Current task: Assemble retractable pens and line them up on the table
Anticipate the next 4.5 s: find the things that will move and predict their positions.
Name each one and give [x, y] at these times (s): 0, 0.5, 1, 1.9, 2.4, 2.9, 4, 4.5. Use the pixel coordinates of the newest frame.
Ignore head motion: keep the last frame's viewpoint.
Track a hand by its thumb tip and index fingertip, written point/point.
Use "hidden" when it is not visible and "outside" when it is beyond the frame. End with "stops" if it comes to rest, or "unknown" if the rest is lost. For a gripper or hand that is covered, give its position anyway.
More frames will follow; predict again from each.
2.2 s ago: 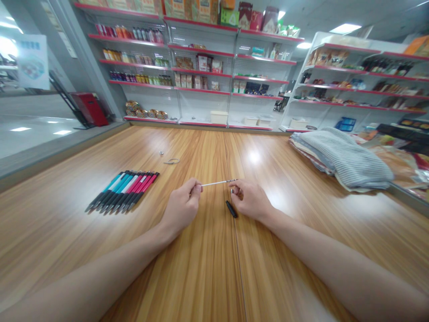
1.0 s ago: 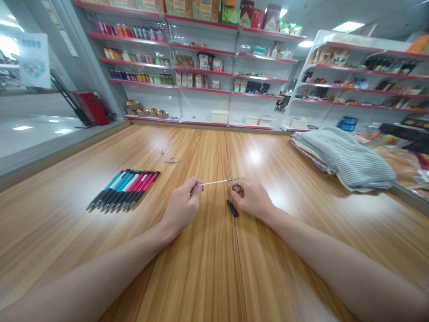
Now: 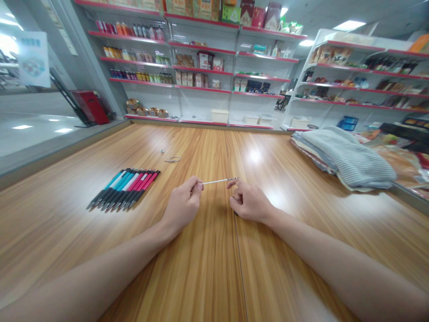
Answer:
black pen grip section: [234, 207] [234, 207] [234, 207] [234, 207] [234, 207] [234, 207] [237, 211] [235, 216]
right hand: [235, 200]/[229, 191] [240, 192]/[234, 187] [240, 190]/[236, 188] [235, 190]/[236, 192] [234, 190]/[237, 193] [236, 190]/[237, 193] [238, 197]/[237, 203] [243, 209]/[230, 210]

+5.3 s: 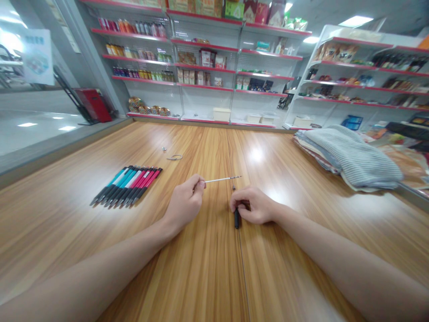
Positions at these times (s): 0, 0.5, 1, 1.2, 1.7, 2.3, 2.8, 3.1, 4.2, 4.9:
small pen spring: [234, 177] [234, 177] [234, 180] [235, 179] [235, 183] [242, 179] [235, 193] hidden hidden hidden
right hand: [244, 211]/[234, 214] [244, 211]/[234, 213] [239, 182]/[239, 189] [242, 180]/[239, 188] [240, 181]/[241, 190] [246, 178]/[248, 187] [241, 190]/[247, 197] [238, 192]/[249, 200] [241, 199]/[235, 202] [242, 201]/[235, 203]

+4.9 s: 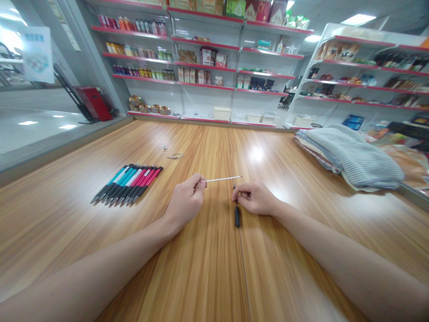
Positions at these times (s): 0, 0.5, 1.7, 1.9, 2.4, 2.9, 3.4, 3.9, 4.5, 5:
white ink refill: [223, 179] [222, 179] [224, 182] [228, 182] [241, 215] [253, 273] [258, 276] [256, 278] [250, 281] [246, 281]
left hand: [205, 182]/[205, 191] [205, 183]/[205, 191] [209, 185]/[209, 194] [214, 189]/[215, 195] [212, 188]/[217, 191] stops
right hand: [242, 199]/[236, 202] [242, 200]/[236, 202] [242, 179]/[243, 184] [245, 175]/[246, 180] [247, 191]/[250, 195] [250, 239]/[244, 238] [252, 247]/[241, 242] [254, 248]/[246, 248] [249, 252]/[242, 248] [247, 252]/[241, 249]

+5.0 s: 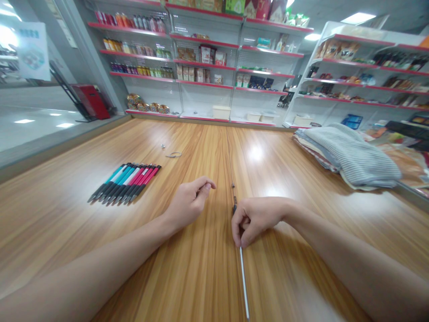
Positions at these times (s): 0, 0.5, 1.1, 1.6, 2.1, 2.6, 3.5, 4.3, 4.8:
teal pen barrel with black clip: hidden hidden [213, 201] [214, 202] [227, 178] [219, 181] [214, 176] [216, 181] [216, 181]
small white pen click piece: hidden hidden hidden hidden hidden hidden [233, 181] [233, 190] [221, 192]
left hand: [210, 187]/[215, 190] [210, 184]/[213, 186] [218, 204]/[225, 178] [221, 204]/[227, 180] [214, 186]/[215, 174] [210, 183]/[211, 176] [204, 180]/[203, 172] [207, 181]/[207, 176] [206, 181]/[206, 175]
right hand: [245, 250]/[239, 247] [247, 241]/[237, 237] [229, 199]/[224, 191] [224, 202]/[222, 199] [242, 176]/[243, 180] [233, 186]/[228, 184] [235, 179]/[233, 182] [236, 186]/[232, 188] [231, 194]/[227, 194]

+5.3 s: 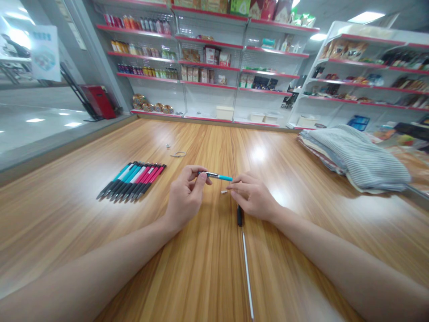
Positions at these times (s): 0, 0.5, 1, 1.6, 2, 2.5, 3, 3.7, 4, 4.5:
small white pen click piece: [225, 191] [225, 196] [227, 194] [229, 194] hidden hidden hidden hidden hidden [237, 191]
right hand: [233, 193]/[226, 190] [231, 198]/[226, 204] [232, 195]/[226, 193] [233, 194]/[230, 197] [232, 195]/[228, 196] [235, 193]/[230, 194] [237, 191]/[233, 193] [240, 193]/[234, 194] [241, 193]/[234, 194] [244, 190]/[236, 188]

